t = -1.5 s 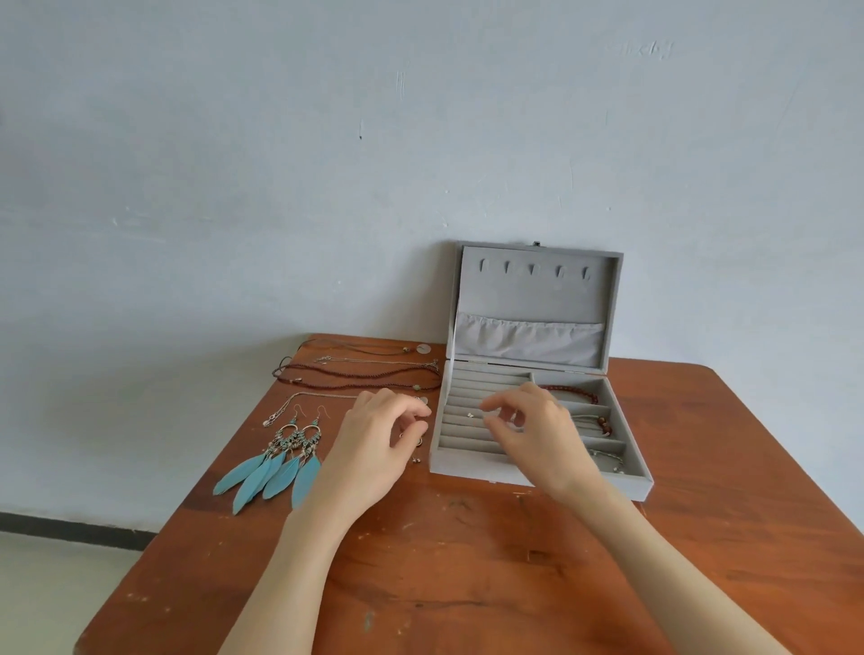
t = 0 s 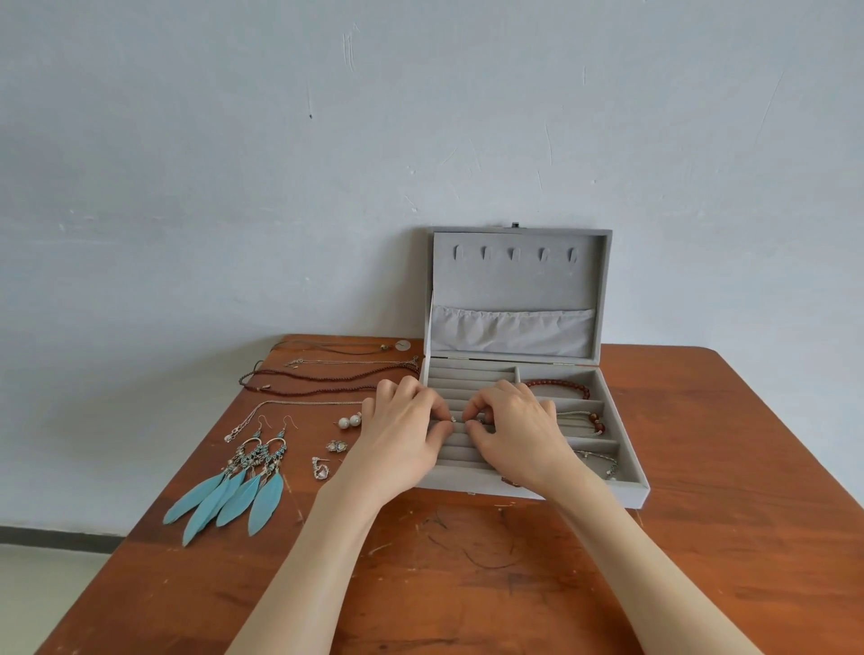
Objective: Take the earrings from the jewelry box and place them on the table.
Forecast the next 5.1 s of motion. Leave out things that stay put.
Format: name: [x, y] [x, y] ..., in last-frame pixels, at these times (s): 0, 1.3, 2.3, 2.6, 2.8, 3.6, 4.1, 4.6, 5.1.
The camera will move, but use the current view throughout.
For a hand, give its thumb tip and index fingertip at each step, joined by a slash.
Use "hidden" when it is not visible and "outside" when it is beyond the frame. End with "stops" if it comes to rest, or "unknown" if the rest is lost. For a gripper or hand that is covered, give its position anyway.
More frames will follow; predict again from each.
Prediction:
small silver stud earring: [454, 420] [454, 420] [457, 418] [430, 429] [411, 437] [321, 472] [306, 515] stops
small silver stud earring: [466, 420] [466, 421] [477, 411] [478, 409] [477, 407] [372, 478] [316, 516] [322, 512] [322, 512]
left hand: [453, 410]/[449, 403] [444, 410]/[456, 398] [445, 410]/[459, 399] [456, 410]/[459, 406] [464, 409]/[456, 414] [327, 471]/[317, 479] [304, 492]/[307, 496] [309, 482]/[315, 466] [464, 417]/[471, 395]
right hand: [469, 411]/[460, 410] [469, 408]/[465, 409] [483, 397]/[478, 403] [484, 395]/[479, 401] [483, 395]/[478, 401] [370, 460]/[369, 462] [325, 513]/[319, 521] [335, 501]/[333, 498] [509, 411]/[500, 405]

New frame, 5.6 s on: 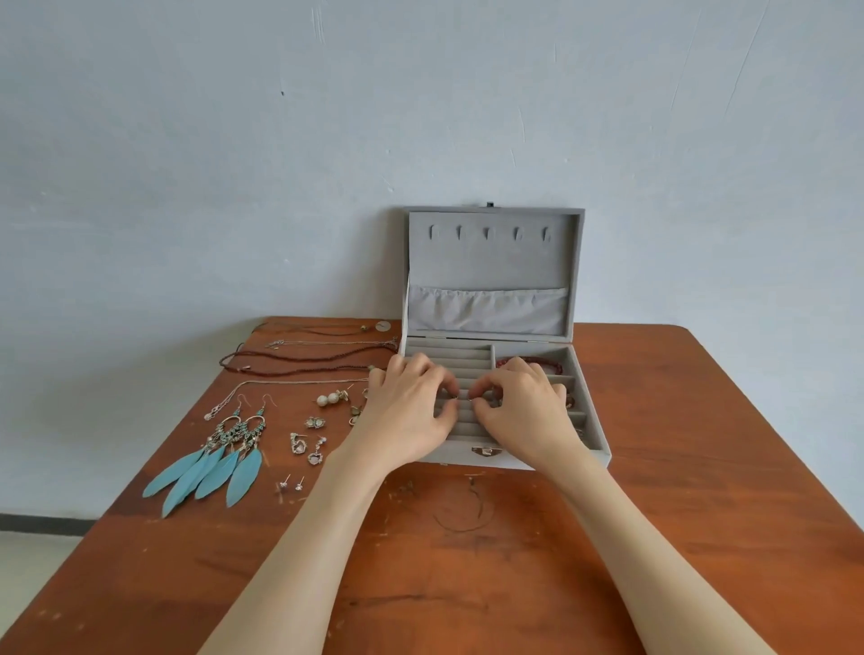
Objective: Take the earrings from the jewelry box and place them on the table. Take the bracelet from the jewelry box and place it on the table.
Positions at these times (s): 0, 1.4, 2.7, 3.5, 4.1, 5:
tiny crystal stud earring: [458, 396] [453, 398] [346, 488] hidden hidden hidden
tiny crystal stud earring: [471, 396] [460, 399] [354, 492] hidden hidden hidden
red bead bracelet: [537, 365] [537, 365] [537, 365] [537, 365] [532, 365] [538, 322]
left hand: [457, 390]/[458, 380] [453, 384]/[452, 380] [343, 475]/[344, 474] [425, 424]/[435, 393] [516, 350]/[503, 342] [518, 297]/[526, 300]
right hand: [478, 388]/[467, 386] [455, 388]/[464, 393] [352, 477]/[351, 477] [488, 422]/[474, 414] [560, 346]/[558, 351] [563, 311]/[563, 317]

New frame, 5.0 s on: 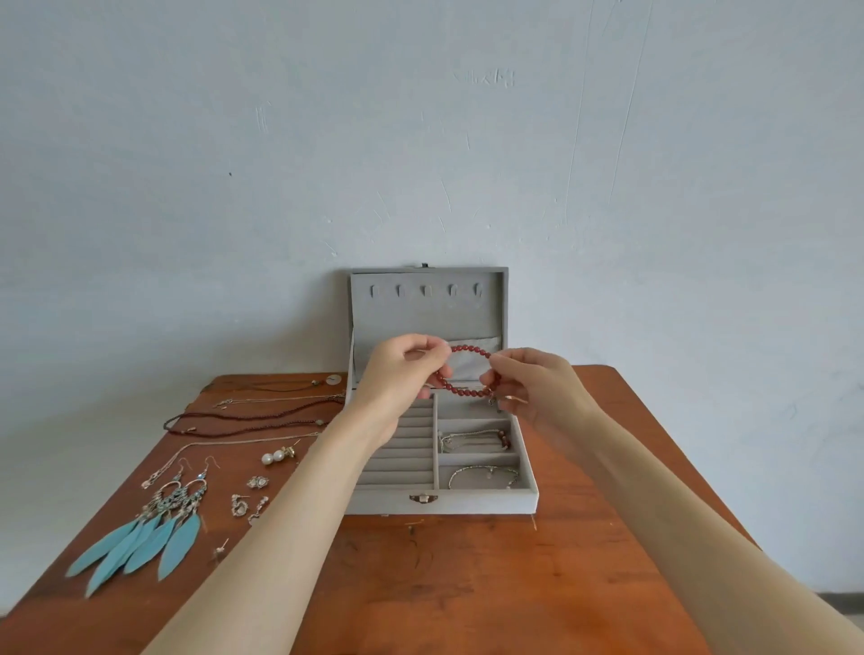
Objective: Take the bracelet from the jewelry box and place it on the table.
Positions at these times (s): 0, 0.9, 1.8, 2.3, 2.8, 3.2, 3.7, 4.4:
red bead bracelet: [466, 370] [369, 551] stops
pale cord bracelet with red beads: [474, 439] [474, 439] [474, 439] [478, 435] [480, 419] [480, 425] [479, 534] [488, 553]
left hand: [447, 349]/[453, 351] [348, 517]/[341, 523] [443, 434]/[449, 415] [466, 424]/[468, 418] [475, 403]/[473, 405] [465, 397]/[462, 402] [456, 513]/[451, 518] [460, 518]/[463, 514]
right hand: [486, 360]/[486, 365] [390, 525]/[392, 533] [505, 422]/[498, 422] [495, 420]/[500, 419] [486, 393]/[486, 398] [493, 402]/[496, 405] [504, 515]/[502, 526] [505, 519]/[505, 516]

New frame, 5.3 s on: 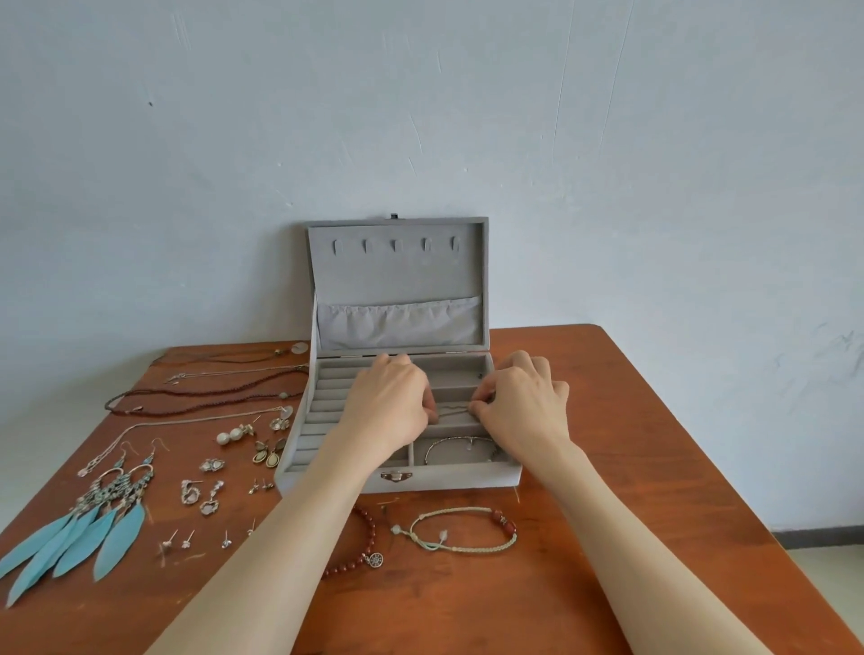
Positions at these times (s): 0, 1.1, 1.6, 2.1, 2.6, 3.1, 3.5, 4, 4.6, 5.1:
thin chain bracelet: [454, 411] [457, 381] [383, 477] [322, 602] [329, 605] [348, 605] stops
silver charm bracelet: [459, 450] [459, 450] [459, 450] [459, 450] [459, 450] [459, 450] [459, 450] [465, 439] [489, 442] [474, 589]
left hand: [441, 401]/[437, 395] [437, 367]/[441, 368] [349, 464]/[350, 454] [279, 592]/[280, 591] [285, 574]/[293, 556] [421, 442]/[427, 428] [444, 438]/[420, 427] [440, 418]/[439, 422] [474, 408]/[480, 407] [445, 551]/[434, 557]
right hand: [476, 391]/[473, 392] [476, 367]/[473, 368] [413, 479]/[415, 477] [367, 588]/[356, 595] [372, 571]/[365, 570] [500, 436]/[490, 440] [484, 427]/[478, 428] [477, 430]/[478, 431] [512, 427]/[509, 438] [515, 546]/[508, 554]

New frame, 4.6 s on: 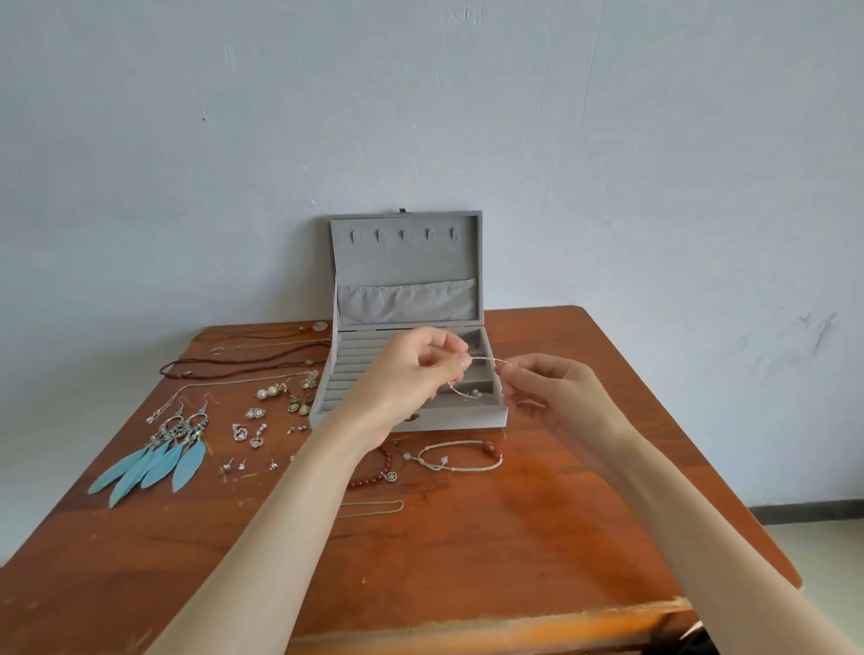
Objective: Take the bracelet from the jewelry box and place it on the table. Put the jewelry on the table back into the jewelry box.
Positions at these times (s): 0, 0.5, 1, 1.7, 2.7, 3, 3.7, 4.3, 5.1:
silver charm bracelet: [478, 377] [466, 485] [462, 506] [459, 500] hidden hidden hidden hidden hidden
brown cord pendant necklace: [263, 332] [263, 332] [263, 332] [263, 332] [252, 291] [249, 278] [335, 238] [360, 241] [373, 262]
left hand: [466, 354]/[471, 351] [445, 461]/[436, 467] [442, 474]/[438, 476] [296, 382]/[305, 365] [252, 322]/[258, 299] [248, 293]/[252, 304] [322, 240]/[325, 251] [336, 239]/[334, 274] [376, 270]/[379, 282]
right hand: [497, 370]/[494, 379] [498, 460]/[493, 465] [491, 477]/[490, 483] [350, 375]/[348, 361] [287, 313]/[292, 312] [261, 267]/[254, 270] [347, 229]/[356, 250] [383, 243]/[394, 264] [405, 280]/[405, 278]

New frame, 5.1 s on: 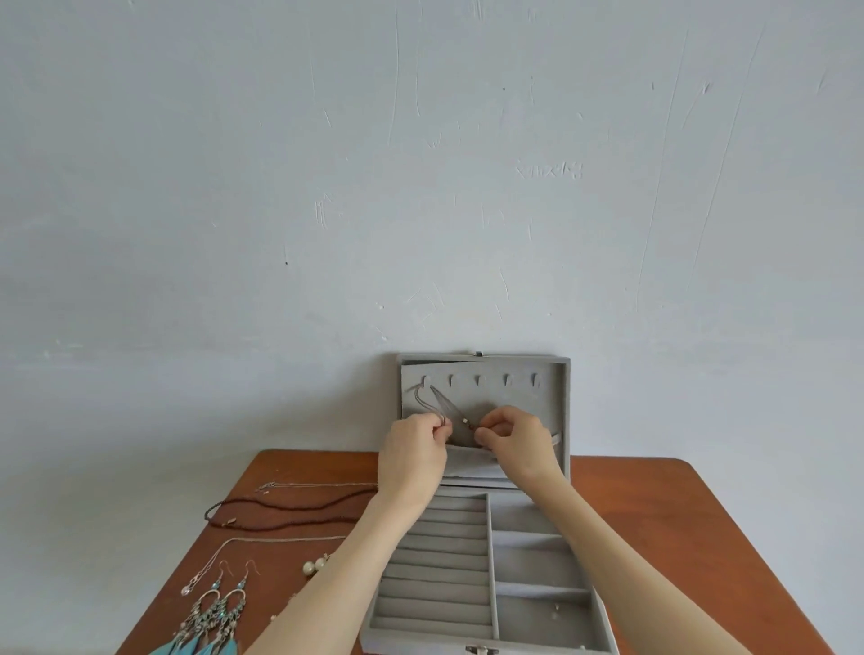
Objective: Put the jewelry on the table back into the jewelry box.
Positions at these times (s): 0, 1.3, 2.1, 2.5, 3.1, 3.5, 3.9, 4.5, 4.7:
brown cord pendant necklace: [443, 405] [430, 410] [422, 404] stops
thin silver necklace: [324, 485] [324, 485] [324, 485] [324, 485] [318, 486] [306, 452] [324, 438] [437, 432] [439, 435]
left hand: [447, 419]/[449, 431] [440, 406]/[409, 387] [408, 425]/[411, 391] [298, 475]/[312, 461] [302, 474]/[301, 474] [284, 426]/[287, 439] [294, 421]/[293, 435] [454, 426]/[474, 448] [440, 404]/[466, 440]
right hand: [479, 429]/[478, 426] [479, 442]/[469, 440] [466, 435]/[464, 416] [360, 458]/[354, 445] [337, 475]/[341, 477] [324, 441]/[319, 453] [357, 433]/[366, 444] [432, 376]/[429, 395] [463, 373]/[459, 395]

